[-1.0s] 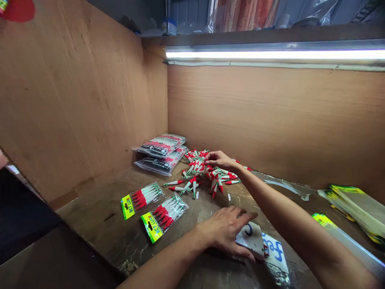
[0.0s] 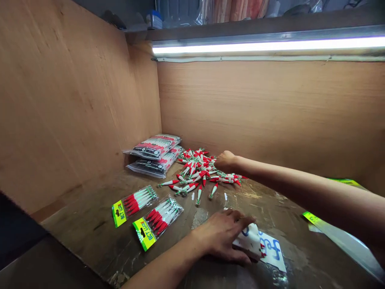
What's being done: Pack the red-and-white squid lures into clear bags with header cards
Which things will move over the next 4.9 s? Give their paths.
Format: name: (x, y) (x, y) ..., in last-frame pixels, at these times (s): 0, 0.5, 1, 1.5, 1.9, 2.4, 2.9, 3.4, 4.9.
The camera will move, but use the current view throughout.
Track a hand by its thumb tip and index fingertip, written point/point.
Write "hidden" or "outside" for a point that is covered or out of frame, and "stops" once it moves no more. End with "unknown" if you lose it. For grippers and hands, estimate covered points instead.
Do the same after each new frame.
white cardboard sleeve with blue lettering: (257, 244) (257, 239) (258, 234) (257, 234) (256, 233) (256, 233) (260, 238) (263, 242) (260, 239)
red-and-white squid lure: hidden (275, 208) (278, 226) (279, 226) (281, 223) (266, 227) (271, 244) (273, 249) hidden
red-and-white squid lure: (214, 191) (214, 191) (214, 191) (214, 191) (214, 191) (214, 191) (214, 191) (255, 205) (266, 237)
left hand: (252, 269)/(258, 219) (246, 260)/(255, 217) (249, 250)/(258, 217) (248, 249)/(257, 216) (246, 249)/(255, 215) (247, 250)/(256, 216) (254, 261)/(261, 217) (250, 262)/(256, 214) (249, 255)/(257, 214)
right hand: (222, 169)/(222, 173) (284, 211)/(280, 205) (292, 230)/(286, 225) (294, 231)/(288, 229) (295, 227)/(288, 222) (277, 235)/(270, 230) (272, 240)/(267, 242) (261, 208)/(255, 199) (270, 238)/(264, 237)

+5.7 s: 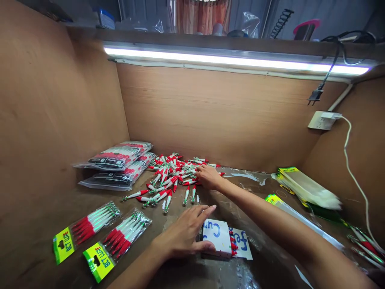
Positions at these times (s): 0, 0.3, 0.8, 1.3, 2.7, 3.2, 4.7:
white cardboard sleeve with blue lettering: (224, 239) (220, 240) (227, 237) (228, 236) (230, 235) (230, 233) (281, 251)
clear bag with yellow header card: (301, 221) (301, 221) (301, 221) (301, 221) (301, 221) (301, 221) (358, 228)
red-and-white squid lure: hidden hidden (251, 190) (254, 204) (236, 225) (233, 224) hidden
left hand: (213, 252)/(217, 208) (214, 256)/(218, 209) (211, 246)/(218, 208) (211, 248)/(217, 208) (213, 252)/(221, 212) (215, 251)/(221, 213) (277, 233)/(279, 194)
right hand: (201, 178)/(198, 178) (206, 168)/(206, 169) (247, 183)/(246, 182) (263, 200)/(259, 199) (244, 226)/(241, 226) (237, 225)/(237, 224) (297, 207)/(293, 207)

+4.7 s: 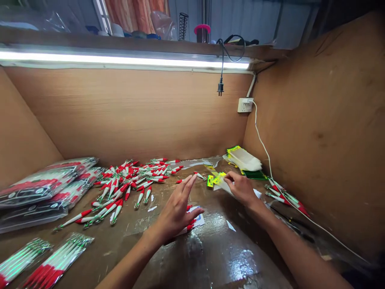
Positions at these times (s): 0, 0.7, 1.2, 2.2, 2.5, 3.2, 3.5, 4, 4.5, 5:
white cardboard sleeve with blue lettering: (190, 220) (190, 220) (190, 220) (195, 224) (207, 218) (213, 219) (209, 223) (197, 233) (189, 234) (190, 229)
clear bag with yellow header card: (232, 185) (192, 192) (183, 199) (138, 205) (151, 209) (175, 227) (163, 243) (145, 263) (141, 260) (143, 254)
left hand: (201, 208)/(197, 177) (182, 193)/(182, 195) (177, 195)/(177, 199) (143, 208)/(147, 202) (152, 214)/(156, 208) (172, 244)/(179, 208) (166, 223)/(174, 204) (183, 229)/(185, 229) (185, 230)/(188, 233) (181, 227)/(185, 215)
right hand: (225, 181)/(224, 182) (212, 188)/(216, 194) (203, 203)/(199, 202) (195, 251)/(198, 241) (220, 233)/(214, 206) (233, 232)/(215, 202) (230, 234)/(210, 204) (223, 242)/(199, 212) (216, 243)/(192, 216) (213, 239)/(193, 212)

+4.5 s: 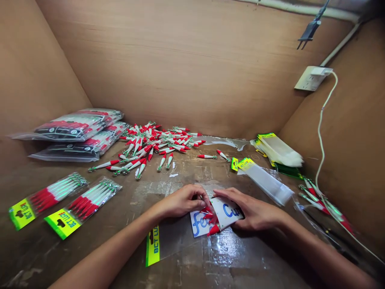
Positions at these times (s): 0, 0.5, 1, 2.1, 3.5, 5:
white cardboard sleeve with blue lettering: (219, 214) (220, 208) (222, 207) (216, 208) (217, 209) (199, 135)
clear bag with yellow header card: (174, 230) (179, 227) (174, 215) (176, 221) (178, 210) (200, 173)
left hand: (209, 205)/(210, 208) (205, 201)/(210, 190) (210, 210)/(208, 215) (202, 210)/(201, 215) (218, 224)/(219, 217) (195, 132)/(210, 128)
right hand: (239, 226)/(216, 193) (236, 221)/(217, 189) (236, 221)/(218, 189) (215, 223)/(212, 218) (216, 226)/(210, 196) (256, 189)/(262, 162)

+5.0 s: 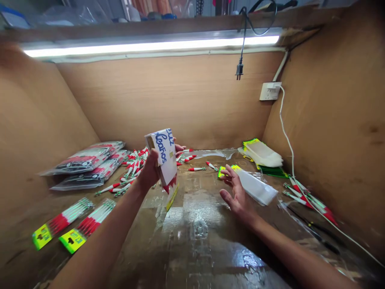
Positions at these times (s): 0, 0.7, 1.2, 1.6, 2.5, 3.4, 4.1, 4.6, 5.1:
white cardboard sleeve with blue lettering: (164, 154) (206, 199) (229, 171) (231, 181) stops
clear bag with yellow header card: (170, 181) (204, 241) (198, 238) (188, 220) (202, 201) (203, 200) (188, 206) stops
left hand: (159, 153)/(179, 147) (193, 181)/(220, 195) (195, 182)/(214, 185) (177, 173)/(197, 164) (200, 193)/(198, 194) (199, 193)/(199, 196) (187, 216)/(190, 206) (188, 220)/(194, 203) (188, 221)/(193, 205)
right hand: (222, 190)/(228, 166) (216, 186)/(211, 176) (238, 167)/(242, 161) (195, 218)/(192, 215) (208, 196)/(209, 195) (208, 199)/(207, 201) (206, 199)/(202, 196) stops

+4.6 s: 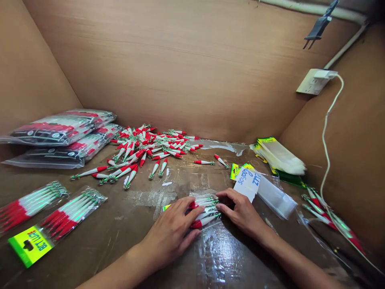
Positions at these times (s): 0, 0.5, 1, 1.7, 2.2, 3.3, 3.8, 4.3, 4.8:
clear bag with yellow header card: (196, 212) (198, 212) (197, 212) (195, 214) (195, 214) (192, 224) (205, 205) (213, 209) (211, 211)
left hand: (196, 230)/(206, 210) (196, 232)/(204, 211) (195, 235)/(205, 212) (193, 238)/(202, 211) (192, 237)/(202, 213) (197, 216)/(198, 200) (212, 198)/(205, 189) (219, 206)/(216, 197) (221, 209)/(215, 202)
right hand: (219, 205)/(216, 198) (220, 204)/(216, 198) (220, 207)/(214, 204) (218, 202)/(214, 200) (218, 203)/(214, 202) (220, 224)/(214, 220) (238, 193)/(235, 177) (222, 204)/(217, 203) (238, 200)/(234, 183)

